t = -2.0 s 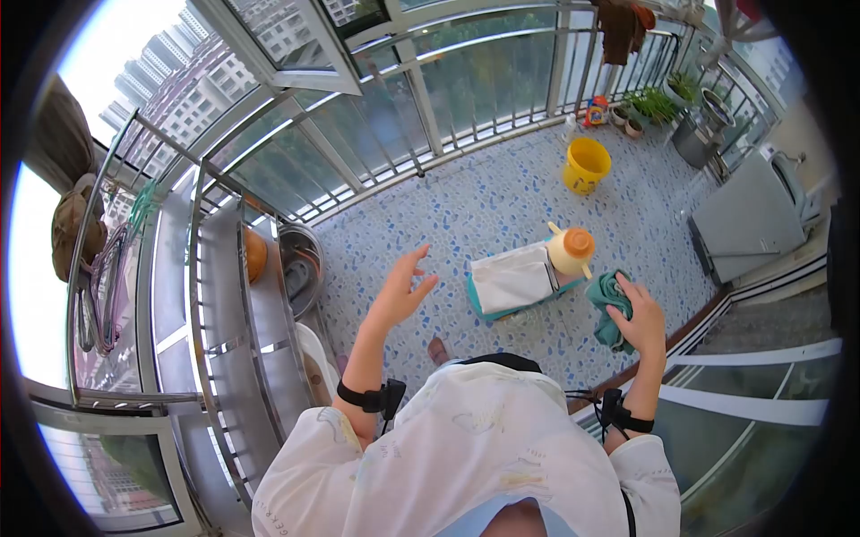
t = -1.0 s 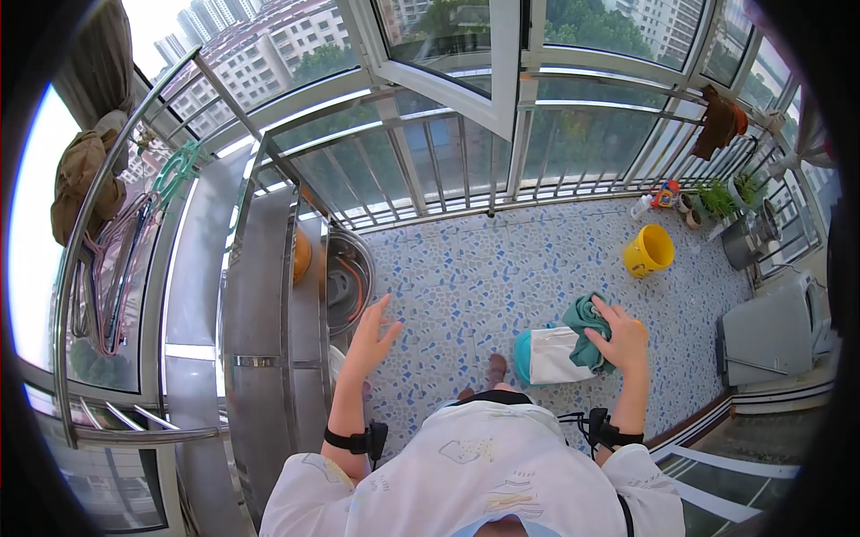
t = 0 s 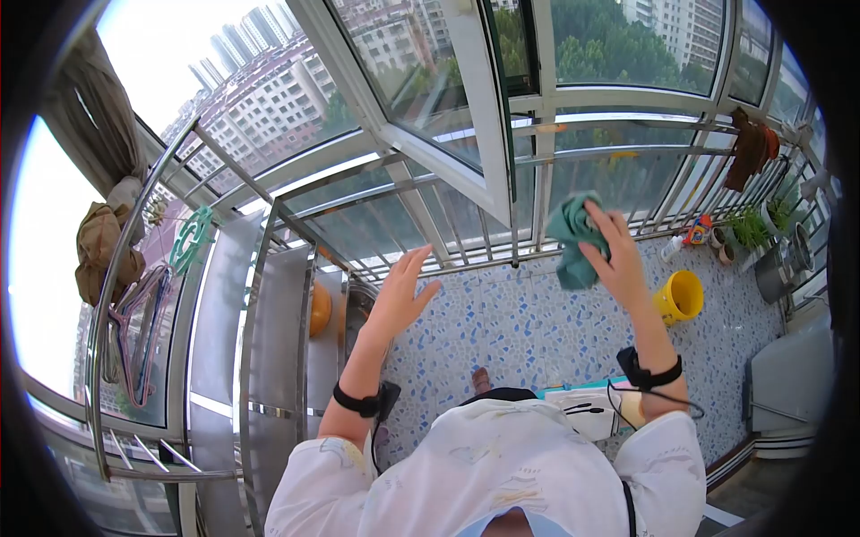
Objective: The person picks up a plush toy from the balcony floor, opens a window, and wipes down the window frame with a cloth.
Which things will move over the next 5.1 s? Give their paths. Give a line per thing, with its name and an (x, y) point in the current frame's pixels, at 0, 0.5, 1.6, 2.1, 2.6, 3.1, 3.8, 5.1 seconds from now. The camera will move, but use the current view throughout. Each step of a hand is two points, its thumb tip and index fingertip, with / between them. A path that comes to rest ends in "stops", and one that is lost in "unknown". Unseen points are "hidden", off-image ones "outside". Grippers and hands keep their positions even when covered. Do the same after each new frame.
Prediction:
green cleaning cloth: (575, 239) (481, 51) (482, 142) (412, 184) (352, 242) (257, 165) (249, 175) (210, 132)
white and green casement window: (433, 89) (433, 89) (410, 33) (361, 49) (286, 88) (210, 148) (186, 135) (183, 101)
left hand: (437, 282)/(430, 245) (398, 219)/(390, 184) (416, 255)/(411, 218) (415, 259)/(397, 216) (389, 287)/(368, 253) (319, 251)/(279, 222) (227, 202)/(232, 155) (242, 189)/(240, 149)
right hand: (585, 241)/(589, 201) (463, 33)/outside (467, 146)/(496, 105) (407, 200)/(424, 141) (370, 262)/(355, 216) (258, 138)/(210, 101) (239, 151)/(199, 107) (193, 89)/(158, 60)

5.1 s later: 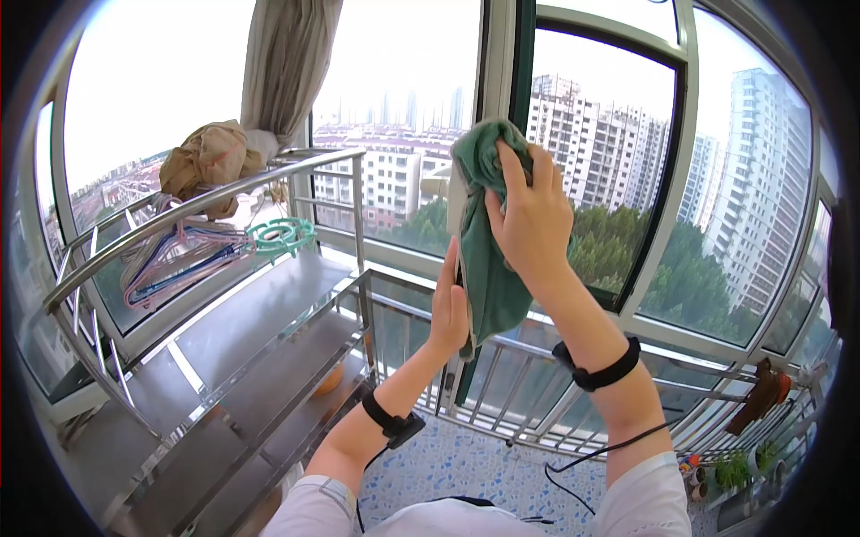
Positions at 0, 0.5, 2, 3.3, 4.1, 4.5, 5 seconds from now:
green cleaning cloth: (489, 228) (514, 102) (497, 70) (507, 33) (527, 5) (489, 29) (486, 11)
white and green casement window: (481, 181) (491, 158) (438, 130) (455, 110) (440, 108) (419, 108) (417, 106)
left hand: (454, 278)/(455, 241) (467, 282)/(454, 242) (430, 157)/(429, 173) (435, 164)/(431, 176) (428, 164)/(420, 175) (405, 157)/(397, 173) (404, 159)/(395, 173)
right hand: (494, 182)/(504, 139) (504, 17)/outside outside outside outside outside outside

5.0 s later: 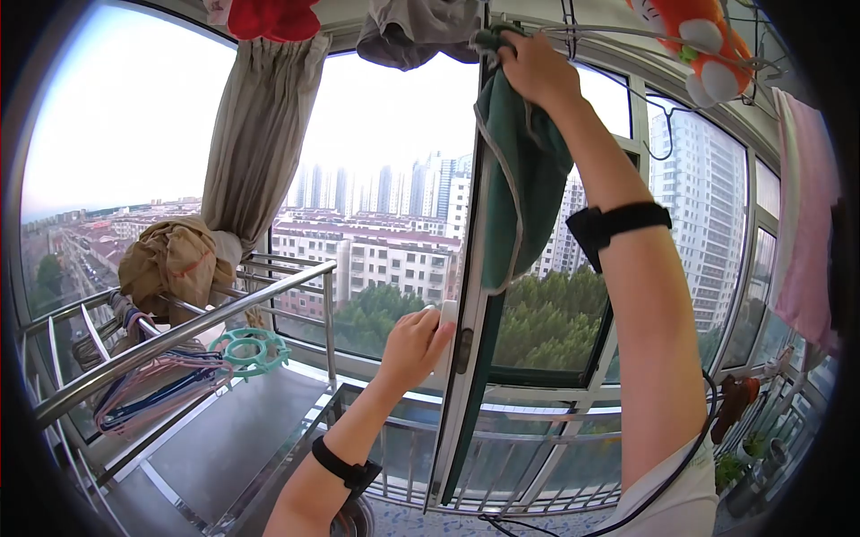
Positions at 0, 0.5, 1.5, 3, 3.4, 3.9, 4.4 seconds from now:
green cleaning cloth: (519, 158) (511, 162) (506, 140) (502, 148) (492, 191) (478, 293) (462, 400)
white and green casement window: (476, 275) (471, 277) (471, 272) (471, 276) (462, 299) (459, 318) (446, 378)
left hand: (450, 320)/(433, 330) (445, 318)/(431, 329) (443, 318)/(430, 328) (443, 318)/(429, 329) (424, 314)/(431, 321) (416, 309)/(436, 310) (408, 305)/(429, 304)
right hand: (501, 46)/(504, 30) (494, 45)/(502, 33) (489, 28)/(502, 13) (501, 23)/(510, 25) (491, 52)/(508, 53) (480, 159)/(502, 150) (463, 302)/(483, 276)

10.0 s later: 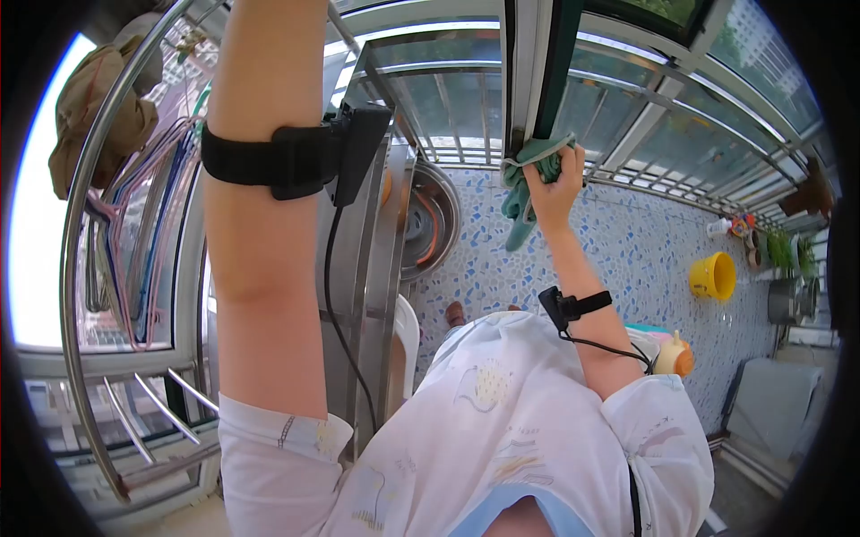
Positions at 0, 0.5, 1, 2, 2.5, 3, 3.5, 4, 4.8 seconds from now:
green cleaning cloth: hidden (529, 175) (536, 174) (537, 166) (534, 168) (534, 164) (525, 196) (520, 178) (522, 196)
white and green casement window: hidden (525, 73) (540, 87) (542, 93) (533, 94) (537, 95) (545, 85) (545, 74) (545, 94)

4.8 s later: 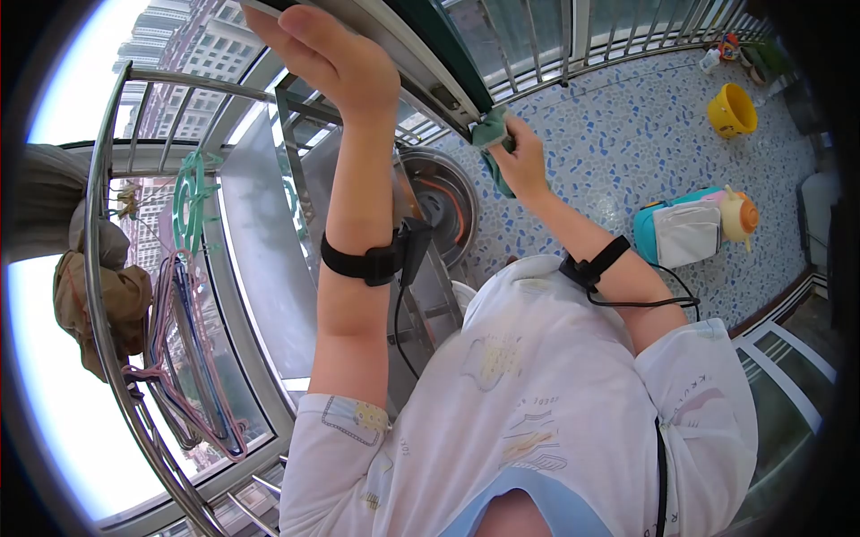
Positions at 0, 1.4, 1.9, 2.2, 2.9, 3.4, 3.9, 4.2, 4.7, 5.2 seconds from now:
green cleaning cloth: (493, 145) (496, 161) (530, 151) (527, 146) (509, 157) (495, 153) (492, 155) (494, 146) (476, 140) (476, 137)
white and green casement window: (400, 47) (385, 22) (369, 26) (362, 12) outside stops
left hand: (291, 23)/(236, 2) (288, 23)/(238, 9) (285, 14)/(238, 4) (289, 19)/outside (397, 117)/(355, 104) (465, 163)/(437, 134) (477, 178)/(448, 145) (485, 177)/(457, 143) (478, 179)/(443, 158) (512, 169)/(465, 150)
right hand: (481, 137)/(489, 123) (470, 124)/(487, 108) (521, 123)/(526, 119) (526, 119)/(517, 117) (505, 163)/(484, 145) (479, 151)/(464, 138) (483, 158)/(462, 145) (497, 157)/(472, 134) (469, 144)/(453, 123) (466, 142)/(446, 128)

